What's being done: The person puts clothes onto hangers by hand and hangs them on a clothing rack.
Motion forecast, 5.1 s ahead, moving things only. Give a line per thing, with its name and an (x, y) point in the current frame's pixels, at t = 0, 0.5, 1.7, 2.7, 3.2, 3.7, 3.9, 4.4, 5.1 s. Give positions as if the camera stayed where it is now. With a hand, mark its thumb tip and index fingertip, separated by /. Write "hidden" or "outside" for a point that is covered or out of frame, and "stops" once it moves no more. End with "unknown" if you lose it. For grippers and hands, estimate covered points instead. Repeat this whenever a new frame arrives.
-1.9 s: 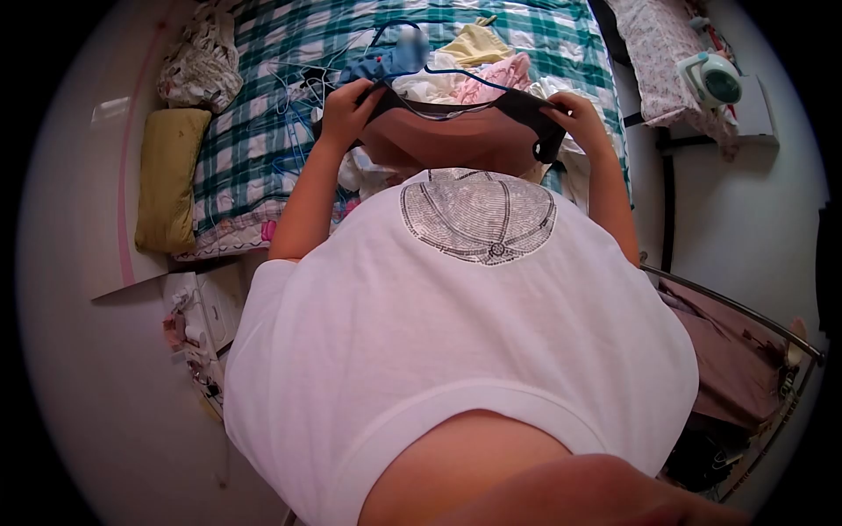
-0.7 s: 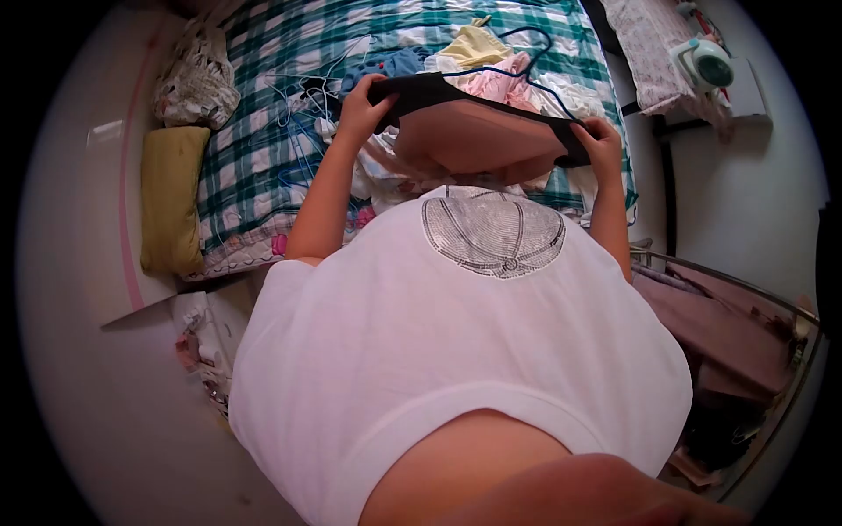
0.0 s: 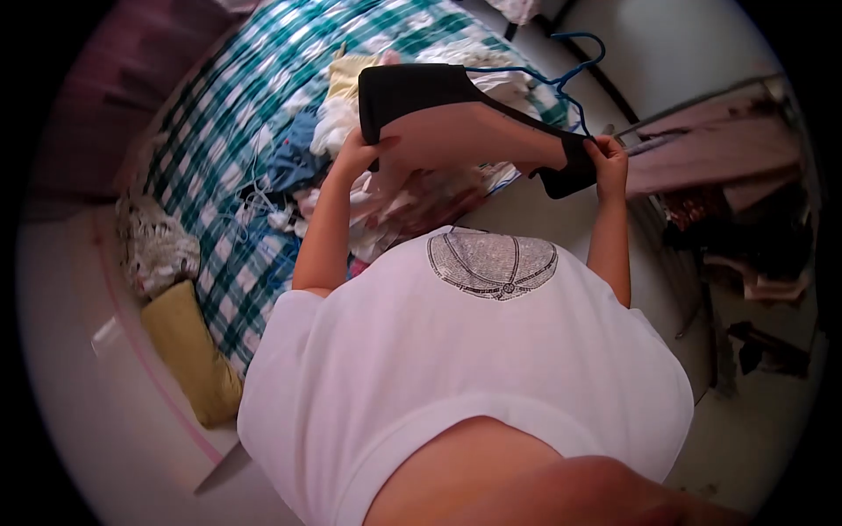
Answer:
pink top with dark gray trim: (467, 129) (658, 258) (741, 317) (788, 334) (794, 315) (790, 319) (791, 325) (795, 316) hidden
blue clothes hanger: (556, 85) (712, 264) (766, 317) (802, 338) (814, 309) (814, 309) (813, 319) (812, 313) hidden
left hand: (396, 141)/(394, 130) (606, 207)/(608, 178) (752, 286)/(753, 285) (791, 315)/(797, 319) (792, 313)/(796, 315) (792, 311)/(797, 312) (790, 310)/(797, 311) (761, 285)/(769, 276) (674, 300)/(675, 295)
right hand: (585, 140)/(588, 141) (695, 299)/(696, 301) (736, 345)/(733, 343) (789, 341)/(787, 338) (804, 308)/(802, 304) (801, 305)/(803, 299) (797, 310)/(802, 308) (766, 281)/(778, 271) (688, 265)/(696, 245)

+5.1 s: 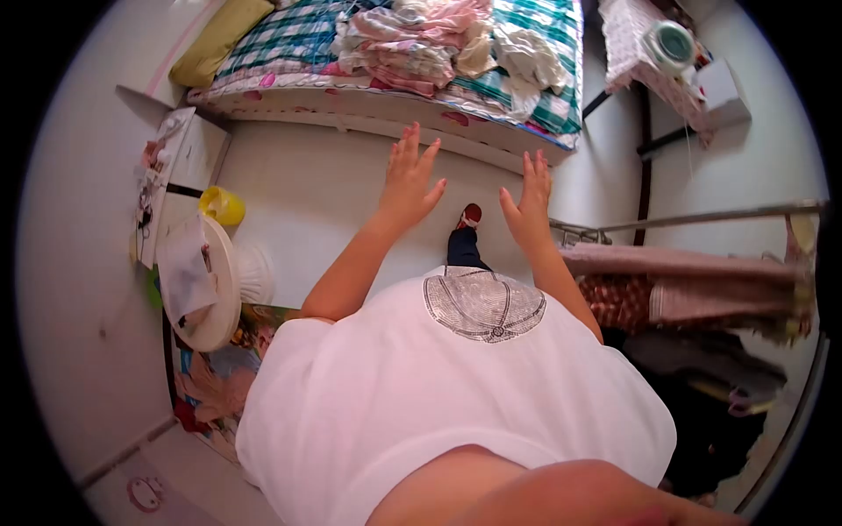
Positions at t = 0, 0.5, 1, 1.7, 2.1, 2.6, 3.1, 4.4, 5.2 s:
light pink blouse: (447, 24) (447, 24) (447, 24) (452, 22) (450, 22) outside outside outside outside
left hand: (443, 181)/(438, 142) (426, 64)/(416, 35) (401, 17)/(396, 1) (399, 21)/(399, 17) (416, 24)/(415, 22) outside outside outside outside
right hand: (505, 190)/(527, 154) (482, 58)/(490, 30) (455, 17)/(466, 0) (456, 21)/(476, 15) (462, 22)/(462, 26) outside outside outside outside

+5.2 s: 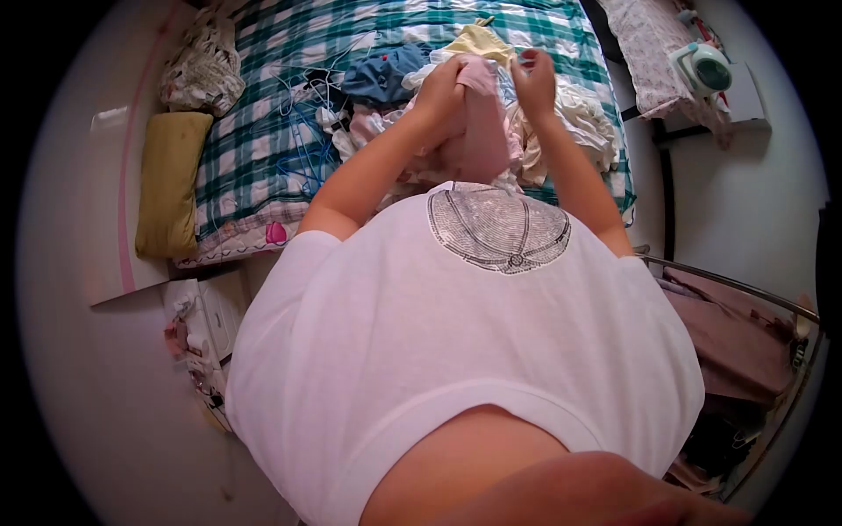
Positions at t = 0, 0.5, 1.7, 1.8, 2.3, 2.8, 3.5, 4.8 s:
light pink blouse: (480, 118) (461, 106) (516, 110) (512, 115) (506, 122) (506, 108) (491, 108) (503, 108)
left hand: (465, 77)/(465, 67) (447, 72)/(443, 57) (458, 109)/(486, 104) (455, 108)/(474, 107) (431, 121)/(427, 108) (454, 96)/(452, 82) (438, 102)/(437, 91) (431, 93)/(420, 78)
right hand: (510, 63)/(523, 57) (479, 110)/(489, 92) (569, 96)/(565, 88) (574, 105)/(570, 90) (571, 115)/(559, 114) (557, 93)/(559, 81) (550, 96)/(554, 86) (569, 96)/(563, 66)

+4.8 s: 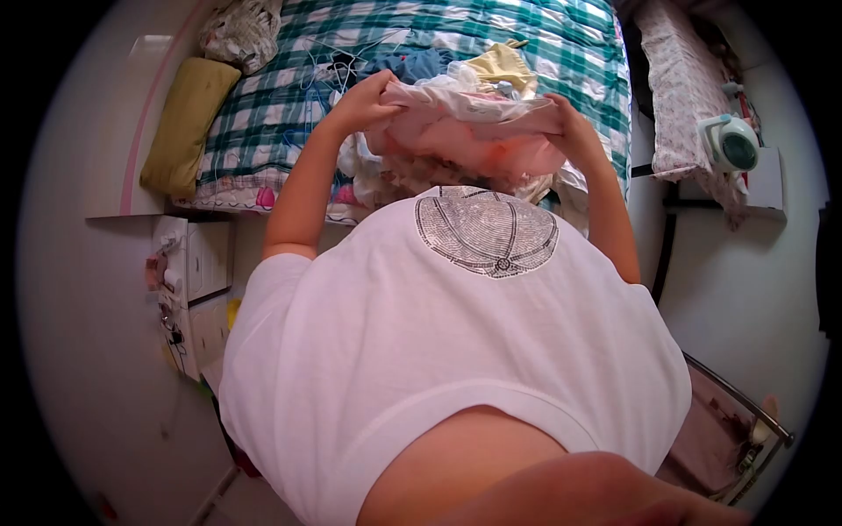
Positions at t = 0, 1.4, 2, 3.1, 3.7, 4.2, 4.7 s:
light pink blouse: (471, 131) (436, 141) stops
blue clothes hanger: hidden (317, 122) (317, 122) (317, 122) (315, 112) (304, 98) (339, 83)
left hand: (401, 105)/(396, 88) (331, 172)/(327, 172) (334, 180)/(325, 186) (328, 169)/(325, 174) (303, 156)/(304, 160) (302, 126)/(312, 128) (350, 124)/(348, 135)
right hand: (548, 133)/(549, 100) (482, 143)/(489, 138) (479, 149)/(484, 141) (475, 148)/(482, 137) stops

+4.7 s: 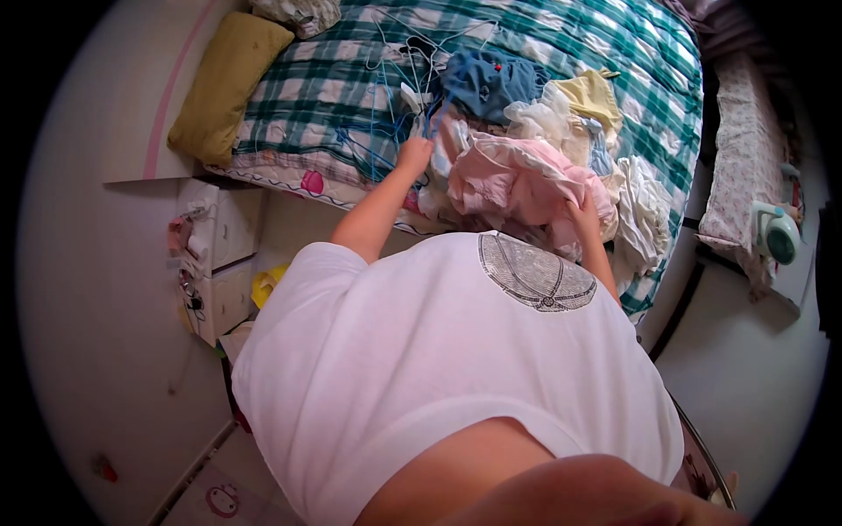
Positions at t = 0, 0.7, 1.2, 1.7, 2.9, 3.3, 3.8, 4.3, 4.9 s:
light pink blouse: (524, 181) (520, 179) (521, 181) (518, 181) (527, 188) (525, 200) (566, 210) (570, 216) (570, 220)
blue clothes hanger: (432, 92) (454, 94) (450, 100) (431, 103) (440, 119) (503, 115) (555, 144) (585, 149) (600, 192)
left hand: (434, 140)/(428, 150) (437, 156)/(438, 163) (439, 170)/(436, 171) (409, 156)/(406, 156) (396, 176)/(394, 172) (456, 176)/(460, 166) (503, 161)/(505, 143) (529, 165)/(531, 158) (530, 187)/(537, 179)
right hand: (567, 201)/(573, 186) (568, 202)/(574, 185) (566, 206)/(571, 192) (560, 205)/(566, 193) (573, 206)/(572, 189) (575, 205)/(573, 191) (616, 232)/(617, 218) (649, 209)/(679, 201) (621, 178)/(626, 167)

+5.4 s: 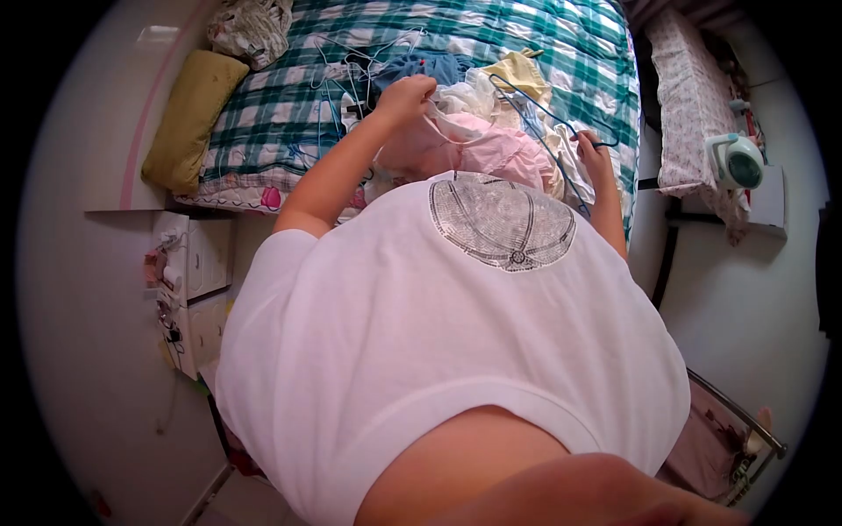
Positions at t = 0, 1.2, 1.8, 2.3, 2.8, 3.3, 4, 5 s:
light pink blouse: (474, 151) (470, 140) (449, 129) (463, 137) (482, 141) (477, 146) (486, 146) (493, 147)
blue clothes hanger: (553, 135) (550, 114) (477, 70) (463, 90) (482, 92) (474, 92) (519, 98) (526, 104)
left hand: (421, 102)/(427, 90) (489, 85)/(491, 80) (442, 68)/(445, 61) (409, 85)/(407, 83) (462, 95)/(459, 91) (453, 93)/(449, 89) (428, 101)/(429, 90) (422, 83)/(429, 76)
right hand: (580, 133)/(570, 141) (520, 81)/(536, 66) (496, 151)/(497, 132) (548, 131)/(551, 125) (517, 120)/(523, 93) (540, 123)/(544, 120) (574, 126)/(584, 126) (582, 147)/(575, 132)

